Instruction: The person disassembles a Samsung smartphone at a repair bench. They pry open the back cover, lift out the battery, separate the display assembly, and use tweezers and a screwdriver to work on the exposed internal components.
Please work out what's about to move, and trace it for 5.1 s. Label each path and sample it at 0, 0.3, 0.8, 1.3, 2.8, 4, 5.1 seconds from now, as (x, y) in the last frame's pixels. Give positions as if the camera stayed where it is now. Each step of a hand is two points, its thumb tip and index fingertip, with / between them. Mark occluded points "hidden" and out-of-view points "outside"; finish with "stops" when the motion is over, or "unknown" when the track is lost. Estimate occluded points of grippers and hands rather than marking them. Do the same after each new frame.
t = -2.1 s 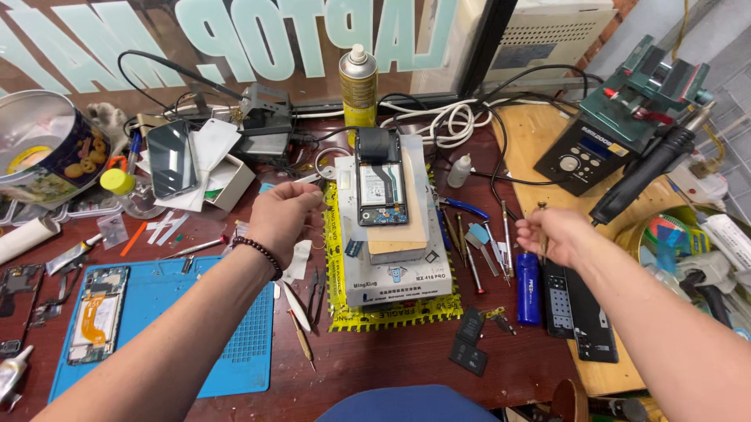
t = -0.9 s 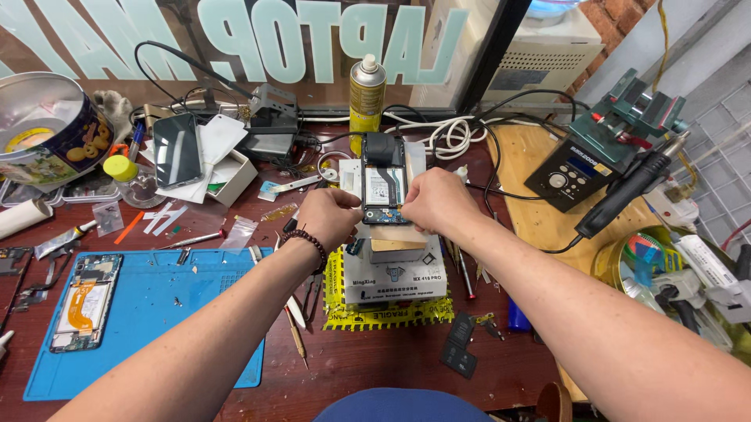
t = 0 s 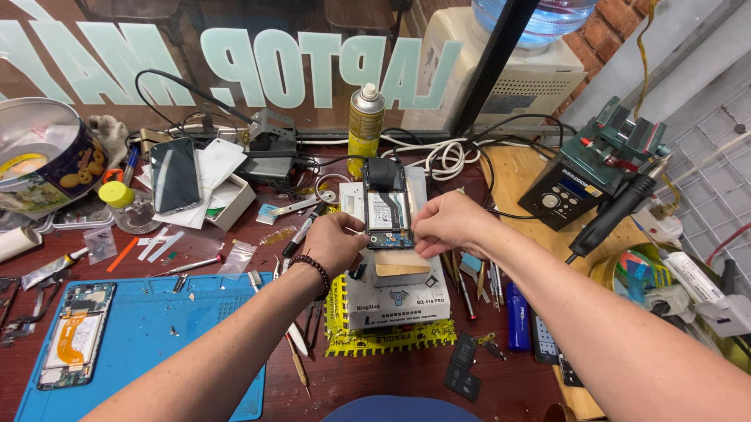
right hand: (413, 231)/(414, 233) (408, 235)/(412, 233) (412, 232)/(412, 231) (408, 229)/(408, 230) (406, 217)/(411, 230) (406, 218)/(409, 231) (401, 223)/(410, 232)

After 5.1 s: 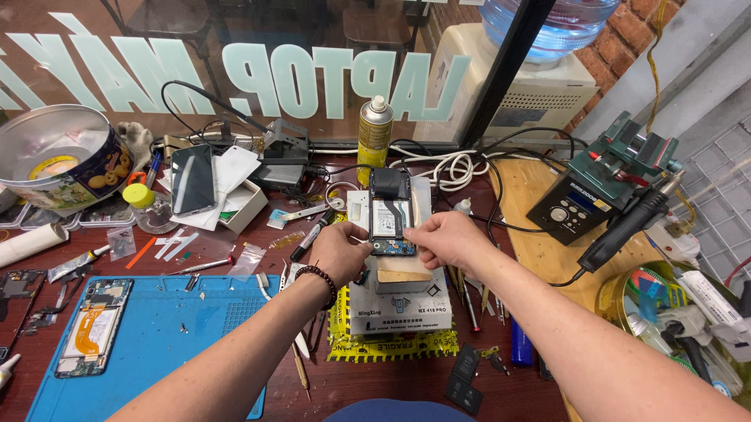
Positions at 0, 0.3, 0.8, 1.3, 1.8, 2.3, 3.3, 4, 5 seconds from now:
opened smartphone with orange flex cable and black screen: (94, 327) (94, 327) (94, 327) (106, 321) (118, 321) (201, 233) (319, 210) (330, 209) (334, 212)
left hand: (371, 246)/(367, 241) (369, 247)/(365, 240) (319, 251)/(317, 253) (130, 323)/(78, 336) (139, 321)/(120, 326) (230, 230)/(244, 222) (355, 213)/(357, 201) (360, 210)/(368, 197) (356, 213)/(369, 203)
right hand: (410, 233)/(419, 243) (412, 240)/(418, 242) (405, 230)/(416, 233) (341, 243)/(344, 246) (302, 258)/(302, 261) (300, 246)/(305, 242) (386, 246)/(389, 243) (406, 245)/(403, 245) (406, 243)/(403, 233)

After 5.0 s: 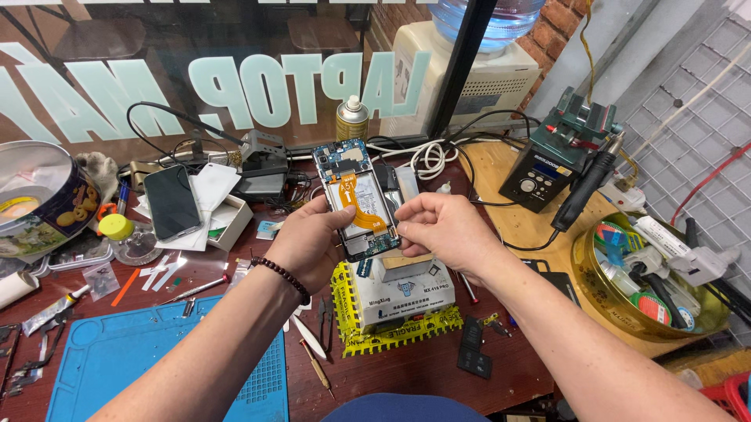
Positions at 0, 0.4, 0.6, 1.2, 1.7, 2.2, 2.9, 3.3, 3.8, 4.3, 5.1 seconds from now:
opened smartphone with orange flex cable and black screen: (357, 198) (418, 180) (444, 166) (426, 188) (421, 189) (416, 201) (416, 207) (410, 207) stops
left hand: (349, 207)/(360, 196) (400, 188)/(419, 182) (426, 180)/(432, 182) (397, 201)/(399, 207) (370, 224)/(368, 224) (385, 240)/(383, 236) (391, 240)/(387, 237) (388, 241)/(384, 245) stops
right hand: (401, 229)/(396, 221) (441, 155)/(399, 170) (458, 153)/(433, 159) (432, 171)/(419, 165) (426, 177)/(415, 177) (419, 188)/(417, 183) (418, 191)/(416, 189) (413, 190)/(413, 187) (411, 192)/(414, 192) stops

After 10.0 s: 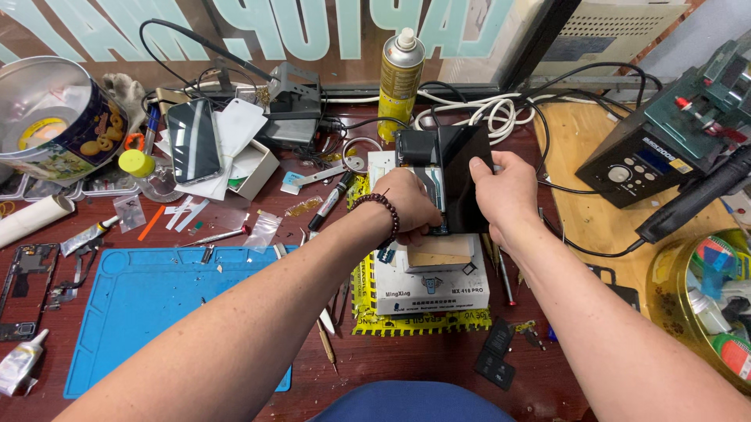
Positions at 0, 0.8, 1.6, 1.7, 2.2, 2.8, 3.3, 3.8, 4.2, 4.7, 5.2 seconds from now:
opened smartphone with orange flex cable and black screen: (465, 179) (465, 178) (464, 179) (463, 178) (465, 170) (469, 163) (471, 162) (469, 163) (468, 164) (483, 171) (476, 172)
left hand: (439, 221)/(427, 220) (443, 222)/(430, 226) (439, 219)/(429, 225) (439, 218)/(428, 225) (401, 184)/(381, 174) (426, 194)/(403, 173) (426, 196)/(408, 175) (425, 195)/(407, 173) (424, 195)/(407, 174) (426, 200)/(401, 173) (445, 219)/(376, 165)
right hand: (472, 159)/(479, 156) (475, 159)/(480, 158) (464, 163)/(476, 159) (457, 166)/(493, 147) (433, 176)/(499, 120) (442, 158)/(518, 111) (441, 160)/(519, 109) (439, 160)/(516, 110) (444, 159)/(519, 109) (459, 154)/(504, 129) (456, 155)/(508, 127)

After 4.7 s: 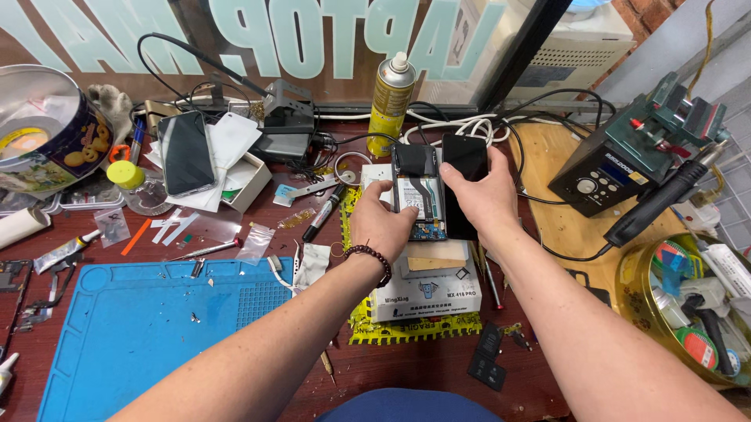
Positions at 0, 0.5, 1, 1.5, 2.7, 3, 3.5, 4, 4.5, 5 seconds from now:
opened smartphone with orange flex cable and black screen: (465, 185) (459, 186) (453, 190) stops
left hand: (413, 213)/(389, 188) (431, 230)/(365, 180) (431, 230)/(367, 186) (430, 231)/(366, 188) (431, 232)/(369, 190) (430, 233)/(370, 189) (427, 234)/(369, 193) (426, 232)/(368, 192) (430, 232)/(370, 190) (430, 232)/(374, 188)
right hand: (444, 170)/(482, 148) (441, 171)/(485, 146) (437, 175)/(478, 150) (434, 176)/(477, 150) stops

